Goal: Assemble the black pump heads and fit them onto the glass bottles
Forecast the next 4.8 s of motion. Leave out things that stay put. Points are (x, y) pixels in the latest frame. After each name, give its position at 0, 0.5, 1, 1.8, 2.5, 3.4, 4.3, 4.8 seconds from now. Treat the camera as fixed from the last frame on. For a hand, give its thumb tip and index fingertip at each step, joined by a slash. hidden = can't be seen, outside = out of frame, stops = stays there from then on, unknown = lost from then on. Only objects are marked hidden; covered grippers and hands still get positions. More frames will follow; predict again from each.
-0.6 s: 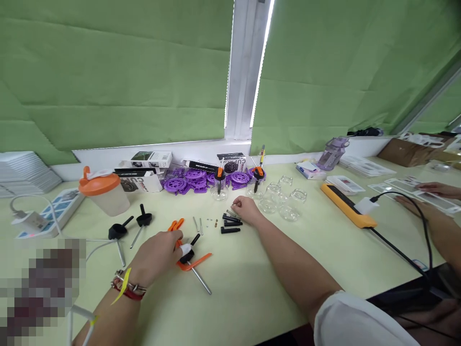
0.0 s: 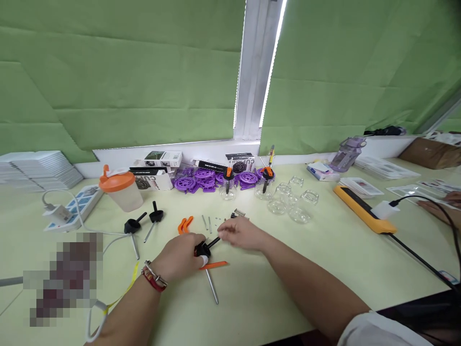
black pump head with steel spout: (203, 250) (214, 223) (210, 236) (196, 228) (185, 223) (209, 209) (161, 208) (162, 211)
orange pump lever: (212, 265) (212, 234) (205, 258) (191, 246) (182, 239) (185, 225) (178, 226) (178, 226)
black plastic pump tube: (264, 187) (264, 187) (264, 187) (264, 187) (264, 187) (264, 187) (264, 187) (246, 209)
thin metal pin: hidden hidden hidden (215, 241) hidden (210, 225) stops
left hand: (200, 256)/(201, 256) (219, 233)/(216, 231) (219, 248)/(213, 242) unknown
right hand: (219, 235)/(218, 237) (221, 222)/(222, 228) (219, 233)/(226, 243) (211, 226)/(218, 233) (203, 217)/(200, 226) (218, 209)/(216, 215) (236, 190)/(236, 183) (265, 176)/(261, 172)

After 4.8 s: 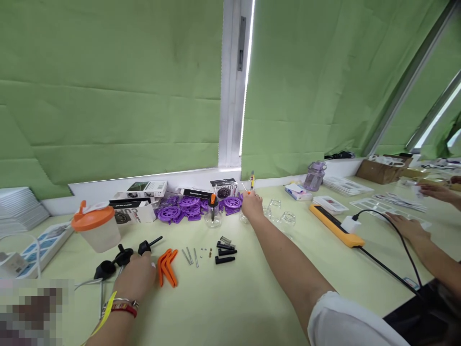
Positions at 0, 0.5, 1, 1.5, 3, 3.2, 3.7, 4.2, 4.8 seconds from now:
black pump head with steel spout: (249, 194) (241, 202) (181, 271) (183, 270) (173, 263) (164, 261) (161, 260) (166, 257) (172, 263)
orange pump lever: (248, 192) (238, 199) (186, 260) (190, 260) (184, 256) (177, 251) (175, 251) (176, 240) (177, 239)
clear glass bottle: (246, 214) (229, 245) (183, 324) (182, 326) (173, 312) (175, 301) (174, 300) (195, 276) (202, 258)
black plastic pump tube: (232, 237) (211, 269) (181, 316) (180, 318) (173, 305) (172, 296) (173, 293) (192, 271) (200, 260)
left hand: (149, 265)/(151, 261) (188, 266)/(187, 240) (190, 286)/(196, 256) (190, 273)/(197, 261) (179, 261)/(184, 257) (171, 256)/(176, 252) (168, 253)/(174, 253) (167, 245)/(174, 243) (177, 246)/(176, 259)
right hand: (248, 201)/(244, 198) (234, 204)/(234, 189) (210, 253)/(208, 260) (213, 238)/(220, 255) (214, 248)/(212, 251) (214, 262)/(212, 270) (211, 253)/(207, 256) (207, 255)/(200, 268) (211, 257)/(211, 235)

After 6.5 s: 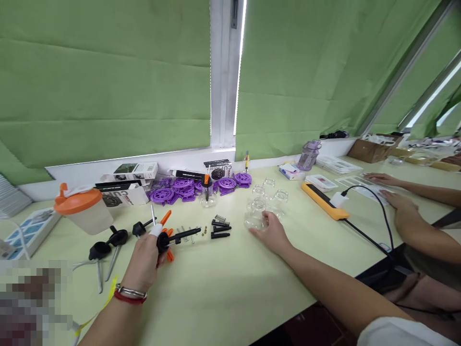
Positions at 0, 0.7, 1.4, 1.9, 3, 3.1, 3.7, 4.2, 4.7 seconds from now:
black pump head with steel spout: (163, 242) (166, 243) (183, 247) (184, 244) (184, 247) (184, 247) (184, 248) (184, 247) (182, 256)
orange pump lever: (164, 220) (168, 221) (189, 273) (188, 267) (193, 268) (192, 268) (193, 269) (192, 268) (189, 281)
clear glass bottle: (254, 217) (250, 197) stops
black plastic pump tube: (189, 233) (195, 231) (205, 245) (204, 243) (200, 243) (200, 243) (200, 244) (200, 243) (205, 252)
left hand: (165, 230)/(163, 243) (169, 227)/(171, 237) (193, 255)/(187, 240) (192, 248)/(188, 243) (191, 250)/(187, 254) (191, 250)/(187, 253) (190, 251)/(187, 254) (190, 249)/(186, 253) (186, 259)/(180, 250)
right hand: (252, 228)/(261, 213) (246, 210)/(256, 193) (208, 247)/(211, 256) (205, 243)/(203, 243) (202, 244)/(200, 242) (202, 244)/(201, 243) (202, 244)/(199, 242) (202, 244)/(201, 240) (207, 252)/(201, 252)

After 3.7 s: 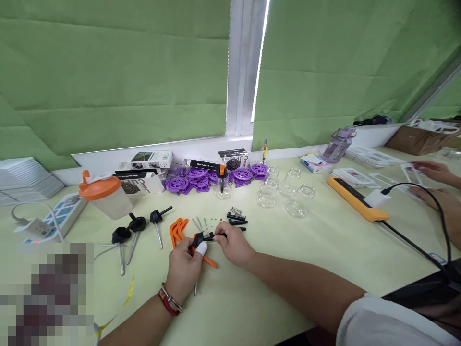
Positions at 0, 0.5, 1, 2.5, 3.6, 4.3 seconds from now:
black pump head with steel spout: (199, 239) (199, 239) (197, 248) (197, 251) (197, 290) (197, 290)
orange pump lever: (207, 260) (207, 260) (203, 274) (208, 273) stops
black plastic pump tube: (215, 236) (214, 236) (220, 245) (237, 237) (232, 235) hidden
small metal spring: hidden hidden (219, 245) (235, 236) hidden hidden
left hand: (205, 243)/(201, 245) (205, 242)/(201, 244) (201, 251)/(195, 241) (202, 253)/(196, 247) (210, 233)/(215, 240) (217, 229)/(221, 234)
right hand: (217, 236)/(214, 234) (217, 236)/(216, 233) (222, 245)/(216, 244) (241, 235)/(241, 239) (234, 238)/(232, 236) (231, 229)/(225, 224)

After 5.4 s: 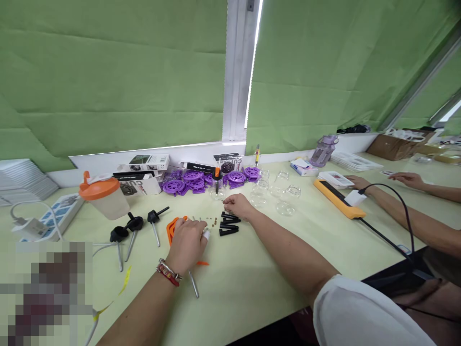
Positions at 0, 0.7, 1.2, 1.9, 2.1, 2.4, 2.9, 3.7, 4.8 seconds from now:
black pump head with steel spout: (193, 283) (193, 283) (193, 283) (193, 283) (193, 283) (193, 283) (193, 283) (190, 247) (202, 265)
orange pump lever: (202, 263) (202, 263) (202, 263) (202, 263) (202, 263) (202, 263) (202, 263) (197, 270) (182, 278)
left hand: (204, 233)/(205, 240) (202, 233)/(204, 239) (200, 231)/(204, 232) (199, 233)/(204, 232) (200, 232)/(203, 233) (200, 232)/(204, 233) (198, 232)/(202, 233) (191, 255)/(189, 251) (198, 275)/(204, 252)
right hand: (224, 207)/(222, 205) (228, 203)/(227, 200) (231, 204)/(227, 203) (224, 207)/(222, 210) (223, 208)/(222, 212) (225, 208)/(225, 213) (225, 207)/(223, 210) (210, 230)/(208, 234) (201, 249)/(210, 249)

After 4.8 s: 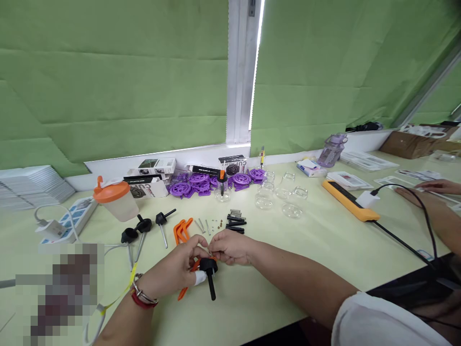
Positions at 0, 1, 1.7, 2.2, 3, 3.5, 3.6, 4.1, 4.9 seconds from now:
black pump head with steel spout: (208, 266) (175, 233) (213, 201) (209, 205) (161, 220) (163, 219) stops
orange pump lever: (189, 279) (169, 249) (173, 226) (178, 231) stops
glass bottle with black and orange pump: (223, 186) (223, 186) (223, 186) (223, 186) (223, 186) (223, 184) (223, 184) (218, 190) (187, 277)
left hand: (204, 276)/(210, 253) (178, 237)/(177, 229) (168, 228)/(172, 226) (171, 224)/(175, 222) (152, 229)/(148, 221) (158, 229)/(158, 230) (158, 228)/(158, 229) (176, 223)/(168, 209) (187, 255)/(201, 236)
right hand: (207, 251)/(216, 251) (195, 230)/(196, 238) (218, 203)/(218, 206) (215, 208)/(214, 211) (206, 217)/(205, 220) (218, 192)/(220, 174) (219, 189)/(217, 173) (215, 193)/(215, 170) (217, 218)/(224, 231)

